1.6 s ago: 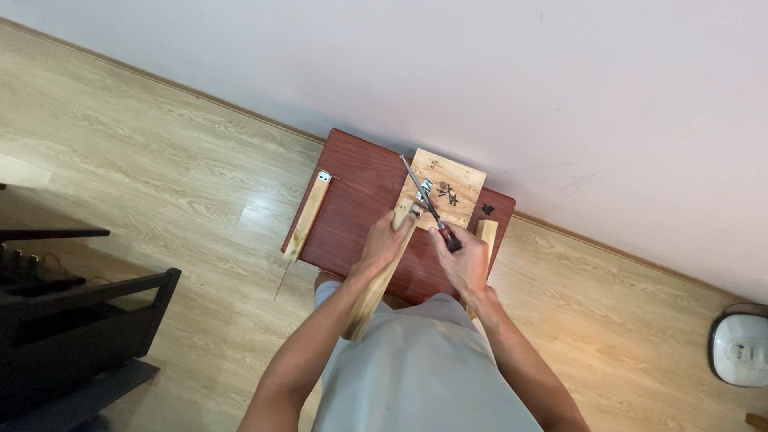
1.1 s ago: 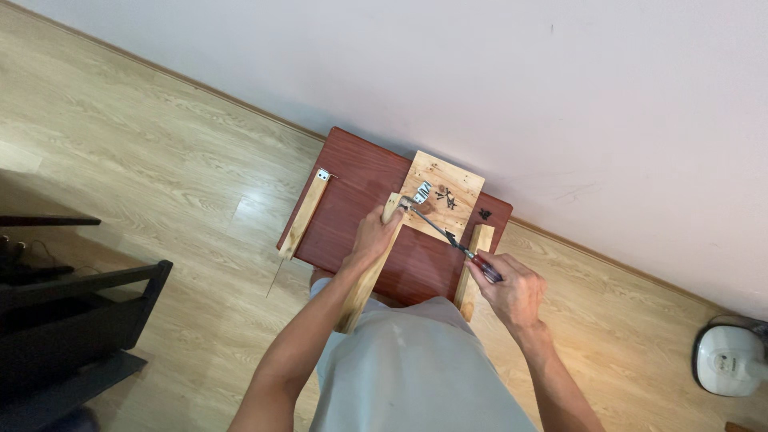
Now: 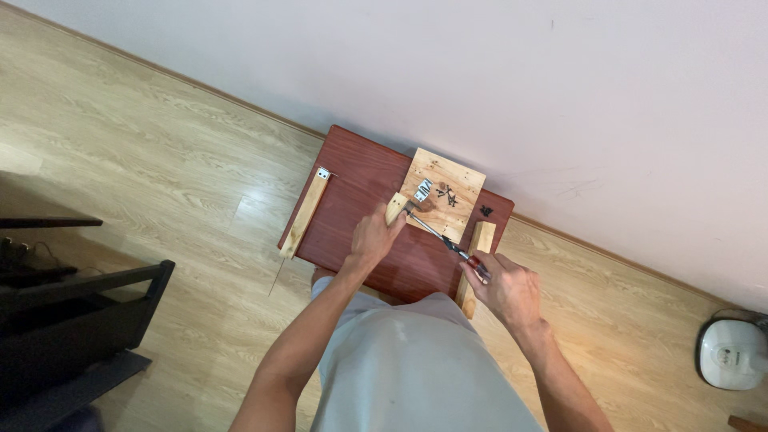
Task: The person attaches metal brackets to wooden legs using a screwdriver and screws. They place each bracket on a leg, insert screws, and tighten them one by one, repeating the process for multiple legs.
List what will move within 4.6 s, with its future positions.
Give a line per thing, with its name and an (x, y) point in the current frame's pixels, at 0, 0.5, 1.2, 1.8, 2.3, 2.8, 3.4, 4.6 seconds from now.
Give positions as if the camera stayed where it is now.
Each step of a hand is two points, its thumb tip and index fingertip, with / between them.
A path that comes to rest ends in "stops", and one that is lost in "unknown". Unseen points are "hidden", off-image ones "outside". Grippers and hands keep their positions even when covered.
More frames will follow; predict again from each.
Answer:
screwdriver with red and black handle: (451, 245) (451, 246) (445, 245) (448, 246) (446, 253) (440, 244) (439, 252) (429, 248)
wooden leg: (371, 258) (370, 257) (363, 256) (360, 251) (359, 245) (356, 247) stops
metal angle bracket: (409, 208) (409, 208) (406, 208) (402, 208) (403, 208) (400, 209) (398, 214) (394, 215)
left hand: (404, 213)/(388, 217) (403, 212)/(387, 217) (399, 215)/(382, 217) (395, 214)/(378, 217) (395, 217)/(376, 217) (393, 216)/(374, 219) (391, 219)/(371, 220) (385, 221)/(367, 221)
right hand: (464, 265)/(478, 256) (471, 269)/(473, 256) (467, 272)/(467, 260) (464, 274)/(470, 246) (461, 268)/(457, 260) (468, 271)/(460, 249) (444, 273)/(453, 251) (446, 277)/(453, 260)

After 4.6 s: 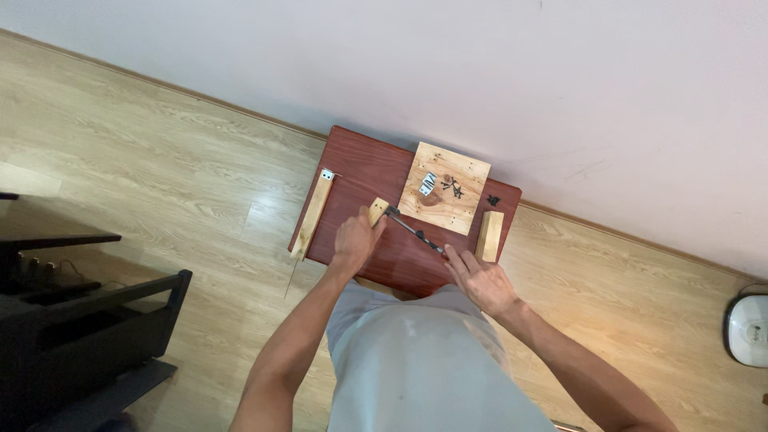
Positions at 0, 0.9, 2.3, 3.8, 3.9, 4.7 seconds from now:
right hand: (448, 269)/(453, 251) (453, 275)/(447, 250) (447, 259)/(441, 259) (448, 251)/(443, 245) (449, 250)/(441, 251) (443, 252)/(439, 248)

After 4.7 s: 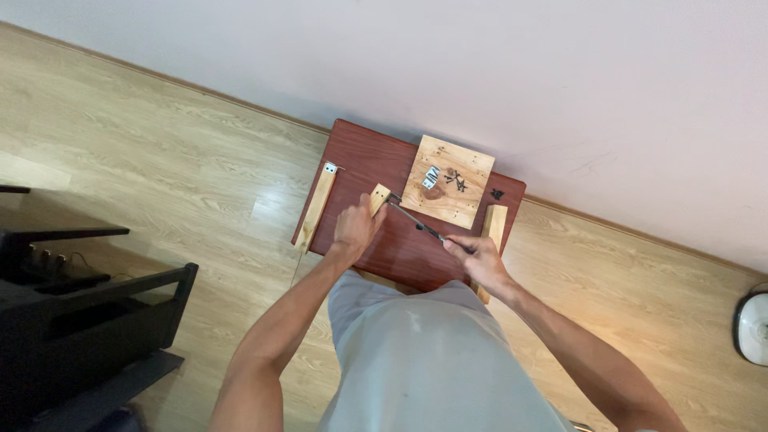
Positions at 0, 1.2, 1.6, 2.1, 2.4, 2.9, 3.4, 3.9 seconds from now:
screwdriver with red and black handle: (430, 230) (431, 234) (422, 229) (431, 240) (435, 238) (461, 191) (476, 196) (473, 167)
wooden leg: (352, 236) (350, 239) (346, 246) (351, 244) (354, 261) (372, 268) (360, 261) (369, 262)
metal angle bracket: (394, 199) (390, 195) (389, 200) (394, 208) (395, 203) (416, 216) (385, 202) (381, 211)
left hand: (386, 206)/(367, 208) (383, 204)/(364, 205) (384, 205)/(364, 209) (387, 214)/(367, 214) (389, 211)/(373, 214) (420, 230)/(414, 232) (393, 218)/(385, 220) (391, 220)/(385, 225)
right hand: (446, 244)/(443, 240) (452, 242)/(441, 239) (444, 256)/(438, 233) (448, 248)/(444, 252) (453, 251)/(442, 254) (450, 221)/(459, 227) (467, 204)/(463, 211) (462, 177)/(467, 181)

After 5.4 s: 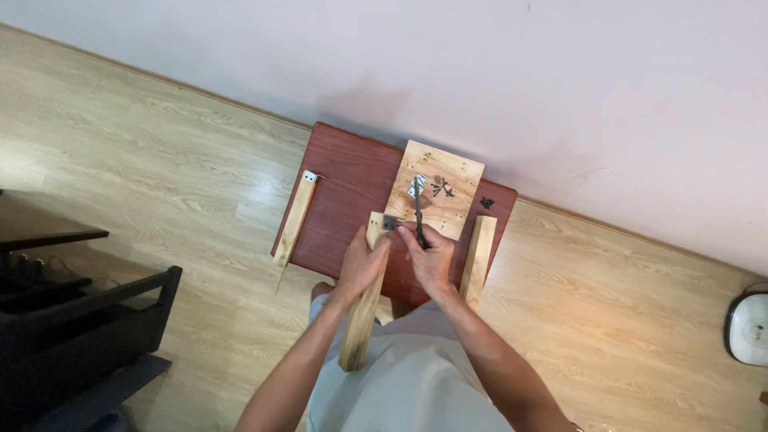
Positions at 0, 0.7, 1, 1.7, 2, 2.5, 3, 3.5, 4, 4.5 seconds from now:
screwdriver with red and black handle: (419, 216) (404, 229) (405, 230) (403, 221) (440, 238) (424, 254) (419, 259) stops
wooden leg: (365, 292) (363, 298) (360, 299) (361, 297) (360, 298) (348, 296) (347, 297) (343, 295) stops
metal angle bracket: (390, 223) (388, 226) (388, 227) (381, 220) (370, 219) (363, 220) (366, 223) stops
left hand: (388, 236)/(378, 234) (390, 240)/(372, 241) (389, 240)/(370, 239) (379, 235)/(378, 230) (376, 231)/(376, 235) (367, 232)/(360, 235) (369, 235)/(358, 233) (368, 239)/(351, 240) (366, 240)/(347, 240) (369, 247)/(348, 242)
right hand: (404, 230)/(404, 224) (394, 236)/(397, 228) (393, 239)/(396, 228) (396, 235)/(398, 235) (424, 243)/(429, 233) (441, 278)/(445, 261) (436, 279)/(437, 265) (445, 283)/(440, 267) stops

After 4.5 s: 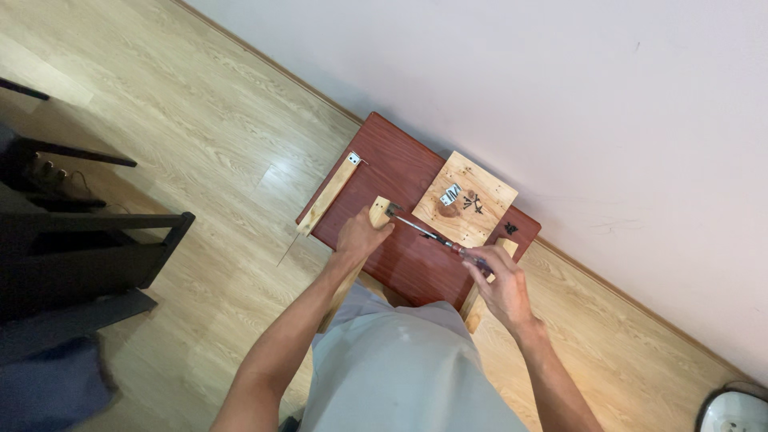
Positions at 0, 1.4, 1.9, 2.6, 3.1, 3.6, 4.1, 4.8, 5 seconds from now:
screwdriver with red and black handle: (445, 241) (436, 245) (436, 248) (436, 251) (437, 254) (437, 256) (483, 257) (454, 183) (452, 186)
metal angle bracket: (394, 209) (396, 208) (396, 211) (401, 214) (400, 215) (404, 217) (404, 210) (383, 197) (383, 198)
left hand: (392, 226)/(373, 218) (388, 227)/(375, 215) (387, 231)/(374, 216) (387, 233)/(376, 218) (389, 233)/(377, 213) (392, 228)/(379, 231) (386, 218)/(387, 236) (371, 207)/(370, 221) (372, 208)/(369, 221)
right hand: (465, 263)/(466, 251) (456, 270)/(457, 249) (451, 267)/(456, 252) (450, 272)/(454, 261) (448, 270)/(452, 261) (444, 272)/(445, 262) (464, 252)/(469, 269) (446, 196)/(452, 189) (448, 196)/(452, 194)

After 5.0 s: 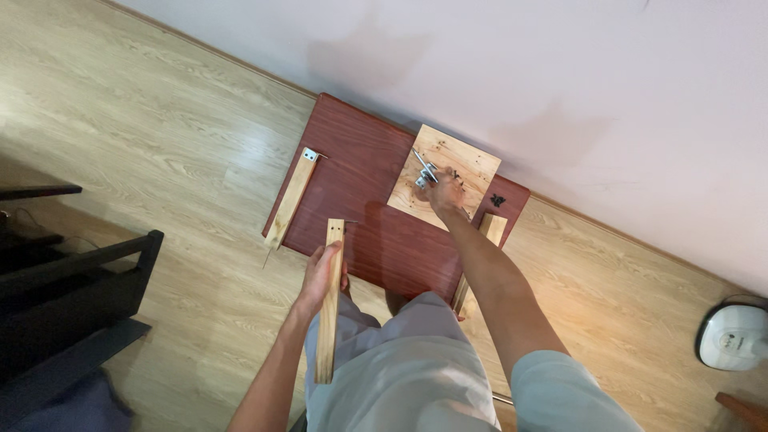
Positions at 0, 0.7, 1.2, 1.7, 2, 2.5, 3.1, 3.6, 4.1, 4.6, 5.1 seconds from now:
screwdriver with red and black handle: (430, 173) (450, 200) (491, 279) (493, 306) (481, 314) (478, 322) (477, 325) (476, 324) (499, 287) (467, 215) (461, 186)
wooden leg: (329, 300) (353, 303) (389, 316) (376, 318) (360, 310) (360, 315) (361, 311) (359, 307) (346, 304) (363, 293) (356, 283)
metal angle bracket: (348, 226) (403, 238) hidden hidden hidden hidden hidden hidden hidden hidden hidden
metal angle bracket: (421, 181) (427, 210) (460, 271) (464, 281) (453, 283) (453, 288) (454, 288) (452, 286) (425, 252) (409, 224) (388, 218)
left hand: (337, 242)/(338, 256) (385, 252)/(383, 256) (446, 288)/(439, 274) (449, 298)/(442, 265) (440, 295)/(442, 257) (450, 298)/(443, 287) (450, 294)/(438, 284) (446, 292)/(434, 278) (421, 264)/(413, 256) (409, 230)/(399, 241) (389, 223)/(384, 234)
right hand: (427, 186)/(431, 182) (432, 210)/(438, 208) (472, 275)/(477, 270) (473, 294)/(479, 282) (462, 299)/(473, 287) (463, 304)/(473, 295) (465, 305)/(473, 298) (463, 306)/(469, 296) (473, 278)/(475, 272) (454, 222)/(456, 222) (446, 191)/(455, 196)

